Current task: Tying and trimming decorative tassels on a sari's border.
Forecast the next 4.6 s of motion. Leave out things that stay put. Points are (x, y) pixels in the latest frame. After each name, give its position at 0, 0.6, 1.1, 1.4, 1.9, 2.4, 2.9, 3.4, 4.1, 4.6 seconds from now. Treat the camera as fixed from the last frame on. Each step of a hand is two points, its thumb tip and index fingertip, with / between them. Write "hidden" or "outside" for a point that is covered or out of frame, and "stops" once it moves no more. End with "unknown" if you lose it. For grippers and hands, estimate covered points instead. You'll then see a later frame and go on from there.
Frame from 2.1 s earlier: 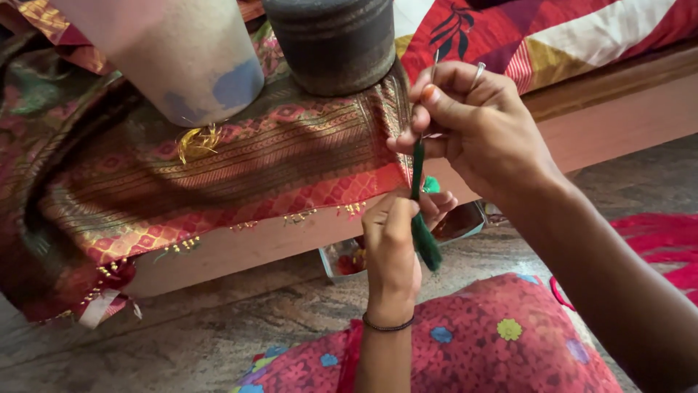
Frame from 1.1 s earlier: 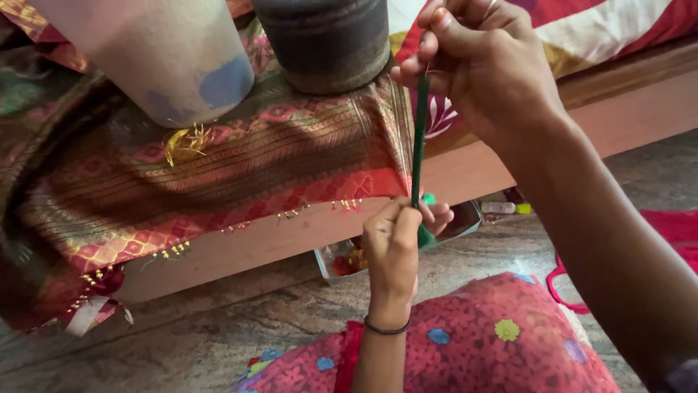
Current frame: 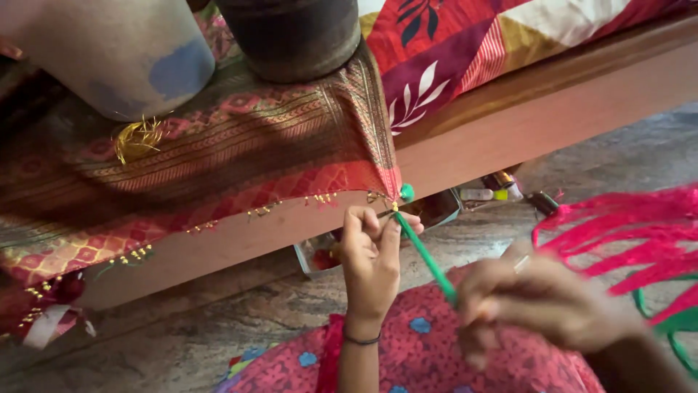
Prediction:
green silk thread bundle with needle: (429, 260) (393, 221) (412, 203) (416, 231) (437, 236) (415, 235) (411, 241) (402, 219) (405, 231) (402, 225)
dark brown comb: hidden hidden hidden hidden outside outside outside outside (473, 298) (462, 219)
left hand: (391, 218)/(378, 225) (388, 217)/(378, 231) (382, 201)/(397, 197) (399, 199)/(424, 200) (392, 202)/(418, 204) (406, 216)/(423, 213) (400, 225)/(414, 219) (396, 205)/(409, 193) (390, 205)/(410, 200) (388, 205)/(404, 200)
right hand: (480, 310)/(479, 331) (411, 194)/(392, 203) (416, 212)/(400, 218) (422, 218)/(408, 227) (454, 240)/(426, 256) (426, 269)/(417, 290) (400, 216)/(386, 220) (405, 219)/(391, 222) (476, 382)/(456, 372) (468, 211)/(442, 200)

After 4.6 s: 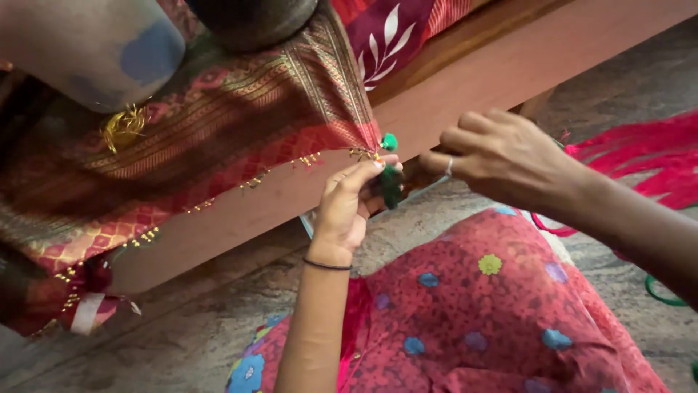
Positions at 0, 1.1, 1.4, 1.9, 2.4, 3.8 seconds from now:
green silk thread bundle with needle: (390, 186) (403, 205) (402, 206) (397, 199) (393, 198) hidden
dark brown comb: (431, 164) (487, 187) (493, 190) (461, 332) stops
left hand: (374, 166)/(390, 160) (389, 175)/(396, 166) (386, 179)/(406, 179) (395, 183)/(408, 185) (387, 189)/(391, 195) (357, 178)/(357, 199)
right hand: (454, 165)/(426, 155) (455, 179)/(429, 177) (459, 193)/(432, 191) (471, 282)/(464, 273) (383, 171)/(373, 178) (173, 97)/(160, 86)

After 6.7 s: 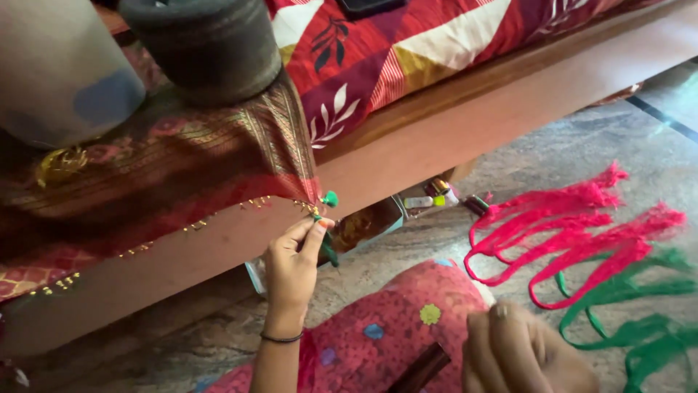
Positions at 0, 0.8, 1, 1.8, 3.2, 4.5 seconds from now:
green silk thread bundle with needle: (327, 245) (318, 247) (313, 239) (313, 245) hidden (268, 222)
left hand: (320, 222)/(327, 225) (320, 219)/(327, 221) (316, 215)/(324, 219) (325, 223)/(331, 230) (308, 227)/(309, 226) (300, 224)/(300, 221)
right hand: outside (502, 243)/(499, 236) (534, 291)/(537, 288) (338, 220)/(335, 215) (306, 226)/(294, 218) (286, 215)/(285, 207)

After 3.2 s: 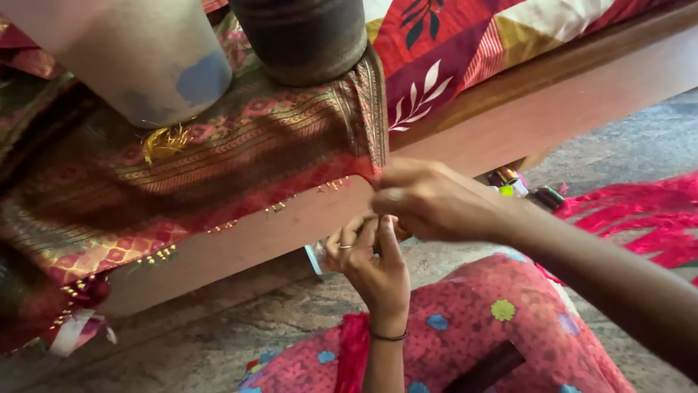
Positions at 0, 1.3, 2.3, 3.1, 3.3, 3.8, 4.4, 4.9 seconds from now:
green silk thread bundle with needle: hidden (376, 220) (384, 213) (394, 225) (397, 203) (404, 231) (399, 225) (399, 225)
short gold thread strand: hidden hidden (383, 228) (391, 210) (396, 200) (405, 201) (399, 199) (399, 200)
left hand: (388, 221)/(389, 219) (384, 218)/(383, 214) (396, 217)/(403, 217) (403, 206)/(395, 200) (422, 218)/(409, 206) (393, 203)/(392, 202) (399, 208)/(396, 209) (395, 203)/(396, 204)
right hand: (394, 221)/(382, 212) (368, 207)/(368, 199) (439, 209)/(420, 190) (414, 192)/(407, 195) (411, 188)/(405, 191) (418, 210)/(419, 198) (410, 206)/(404, 197) (410, 204)/(411, 202)

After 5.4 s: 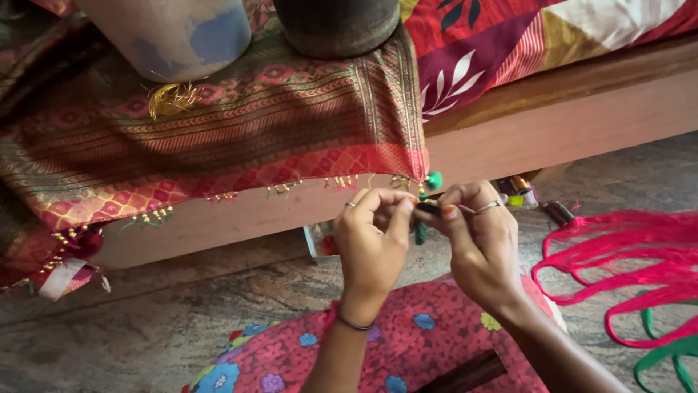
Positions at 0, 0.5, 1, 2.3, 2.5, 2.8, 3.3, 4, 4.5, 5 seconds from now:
green silk thread bundle with needle: (421, 224) (422, 200) (426, 223) (419, 224) (418, 224) (418, 226) (418, 231) (431, 208) (435, 229) (435, 229)
short gold thread strand: (432, 203) (425, 201) (417, 200) (427, 192) (424, 193) (420, 195) (412, 199) (406, 177) (415, 174) (422, 171)
left hand: (408, 198)/(407, 199) (424, 207)/(427, 211) (392, 203)/(399, 204) (424, 197)/(420, 194) (403, 199)/(405, 199) (410, 195)/(400, 190) (406, 203)/(407, 201) (390, 183)/(390, 190) (440, 169)/(429, 199) (391, 158)/(406, 180)
right hand: (447, 204)/(446, 205) (436, 217)/(436, 215) (442, 219)/(448, 199) (443, 189)/(443, 191) (425, 194)/(421, 175) (429, 192)/(418, 180) (428, 213)/(422, 202) (449, 170)/(446, 169) (453, 146)/(448, 152) (458, 155)/(460, 156)

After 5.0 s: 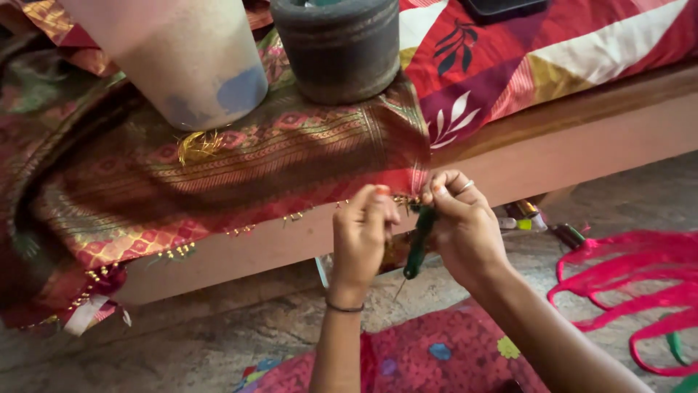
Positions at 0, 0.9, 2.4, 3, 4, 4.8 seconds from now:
large black-handled scissors: hidden hidden hidden (529, 350) (497, 293) (505, 299)
short gold thread strand: (408, 200) (435, 223) (401, 238) (399, 238) (405, 239) hidden
left hand: (380, 190)/(394, 209) (419, 230)/(411, 222) (387, 241)/(391, 245) (382, 243)/(389, 248) (391, 241)/(393, 248) (399, 245)/(399, 252)
right hand: (438, 185)/(440, 186) (459, 224)/(452, 223) outside outside (536, 330)/(541, 332) (537, 338)/(560, 346)

